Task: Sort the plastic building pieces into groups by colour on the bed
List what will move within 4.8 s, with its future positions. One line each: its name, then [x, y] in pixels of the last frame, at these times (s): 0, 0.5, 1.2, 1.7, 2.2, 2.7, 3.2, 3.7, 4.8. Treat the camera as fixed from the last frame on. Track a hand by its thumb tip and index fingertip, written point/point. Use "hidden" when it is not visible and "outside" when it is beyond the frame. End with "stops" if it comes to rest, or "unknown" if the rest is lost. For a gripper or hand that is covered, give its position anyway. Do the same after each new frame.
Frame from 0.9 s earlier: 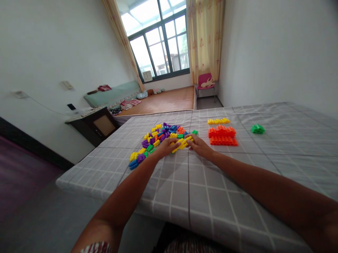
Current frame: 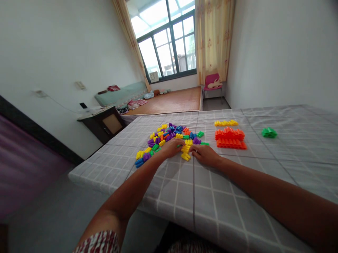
yellow building piece: hidden hidden [183, 133] [208, 121] [212, 122] stops
yellow building piece: [185, 150] [185, 150] [185, 150] [185, 150] [185, 150] [185, 150] [185, 150] [185, 149] [211, 121]
green building piece: [205, 144] [205, 144] [205, 144] [205, 144] [205, 144] [201, 145] [195, 146] [194, 146] [192, 144]
left hand: [182, 147]/[186, 146] [167, 129]/[169, 128] [181, 136]/[183, 134] [206, 125]/[208, 121] [209, 125]/[210, 119] [182, 133]/[186, 134] [186, 143]/[188, 139] [184, 147]/[186, 146] [210, 124]/[213, 118]
right hand: [193, 153]/[189, 153] [193, 155]/[189, 156] [191, 155]/[187, 155] [191, 156]/[187, 155] [191, 155]/[187, 156] [200, 139]/[197, 140] [197, 148]/[190, 144] [201, 143]/[197, 144] [195, 153]/[190, 154]

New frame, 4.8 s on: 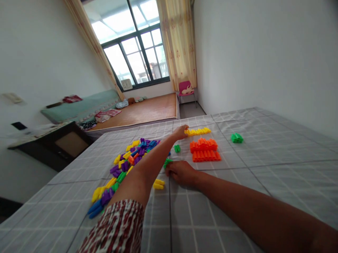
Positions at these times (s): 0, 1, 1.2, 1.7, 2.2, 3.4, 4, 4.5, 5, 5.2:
yellow building piece: hidden [140, 143] [141, 144] [145, 157] [153, 156] [190, 129] [188, 132] stops
yellow building piece: hidden [153, 163] [153, 163] [153, 163] [153, 163] [153, 163] [153, 163] [154, 164] [178, 139] [187, 139]
left hand: [186, 136]/[189, 129] [140, 147]/[141, 142] [142, 149]/[146, 144] [145, 162]/[149, 156] [153, 156]/[154, 151] [190, 132]/[191, 128] [179, 130]/[180, 127] [151, 170]/[156, 162] [178, 143]/[177, 138] [187, 144]/[186, 139]
right hand: [173, 175]/[168, 177] [177, 171]/[173, 175] [177, 171]/[173, 175] [177, 172]/[173, 176] [176, 168]/[170, 169] [172, 175]/[167, 177] [174, 172]/[169, 174] [176, 171]/[172, 175] [174, 175]/[171, 178] [174, 175]/[170, 178]

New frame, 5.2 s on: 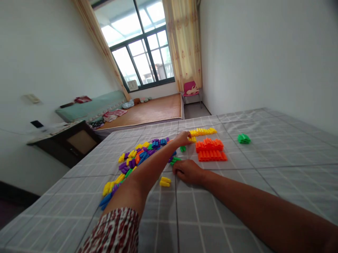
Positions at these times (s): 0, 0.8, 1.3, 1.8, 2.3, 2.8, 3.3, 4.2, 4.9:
yellow building piece: hidden hidden [136, 154] [163, 141] [189, 135] [212, 127] stops
left hand: [193, 144]/[191, 139] [122, 162]/[126, 161] [131, 159]/[136, 152] [164, 148]/[165, 139] [176, 161]/[178, 148] [172, 168]/[179, 165] [169, 165]/[176, 163] [133, 156]/[134, 153] [145, 154]/[147, 153]
right hand: [179, 174]/[175, 176] [179, 169]/[176, 168] [181, 169]/[175, 170] [183, 148]/[179, 141] [190, 139]/[190, 131] [214, 130]/[211, 125] [214, 128]/[210, 123] [149, 160]/[144, 161] [145, 156]/[146, 147]

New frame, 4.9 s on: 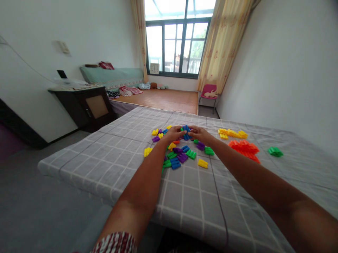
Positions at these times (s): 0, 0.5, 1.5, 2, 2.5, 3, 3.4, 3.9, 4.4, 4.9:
blue building piece: [186, 130] [183, 132] [249, 142] [277, 162] stops
blue building piece: hidden hidden hidden hidden hidden hidden [208, 138] [296, 157] [284, 166] [286, 167]
left hand: [188, 133]/[186, 133] [174, 131]/[173, 131] unknown
right hand: [187, 135]/[185, 128] [184, 134]/[181, 133] [250, 148]/[244, 140] [280, 169]/[270, 158] [280, 166]/[273, 159] [231, 144]/[227, 141] [207, 142]/[205, 138] [290, 160]/[288, 155] [290, 172]/[279, 159] [237, 142]/[232, 136]

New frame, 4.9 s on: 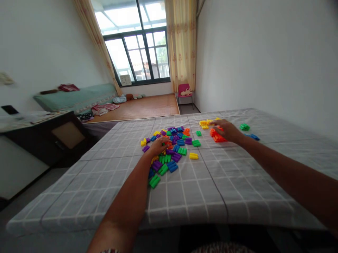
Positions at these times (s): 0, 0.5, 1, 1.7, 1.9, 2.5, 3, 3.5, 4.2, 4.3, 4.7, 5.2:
blue building piece: hidden hidden hidden hidden hidden hidden [178, 134] [246, 118] [247, 123] [247, 123] [257, 128] [260, 134]
right hand: [214, 129]/[209, 125] [172, 133]/[170, 132] [190, 131]/[187, 130] [236, 128]/[244, 123] [234, 127]/[238, 122] [203, 120]/[200, 115] [177, 138]/[174, 133] [244, 121]/[245, 116] [245, 127]/[243, 122] [247, 126]/[245, 120] [259, 133]/[250, 130] [259, 135]/[256, 130]

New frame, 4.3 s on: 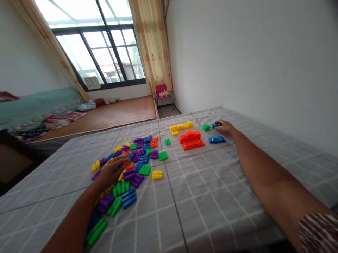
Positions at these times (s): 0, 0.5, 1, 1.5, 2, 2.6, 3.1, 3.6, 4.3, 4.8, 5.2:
blue building piece: [215, 126] [222, 133] [227, 138] [228, 141] stops
blue building piece: hidden hidden [147, 141] [147, 141] [145, 135] [214, 133] [215, 138] stops
yellow building piece: [96, 167] [96, 167] [96, 167] [96, 167] [96, 167] [96, 167] [97, 166] [95, 169] [117, 162] stops
orange building piece: hidden hidden hidden hidden hidden hidden hidden [124, 161] [136, 157] [145, 155] [143, 156]
left hand: [128, 166]/[130, 161] [128, 167]/[130, 161] [128, 166]/[131, 161] [120, 162]/[125, 155] [94, 159]/[99, 154] [95, 164]/[96, 159] [98, 163]/[99, 159] [88, 166]/[91, 162] [115, 166]/[118, 161] stops
right hand: [216, 128]/[214, 122] [226, 137]/[218, 133] [227, 137]/[224, 132] [156, 146]/[152, 144] [144, 140]/[143, 136] [214, 135]/[212, 129] [214, 143]/[209, 134] [211, 132]/[209, 125] [130, 165]/[121, 163] [146, 162]/[135, 156] [143, 161]/[139, 158]

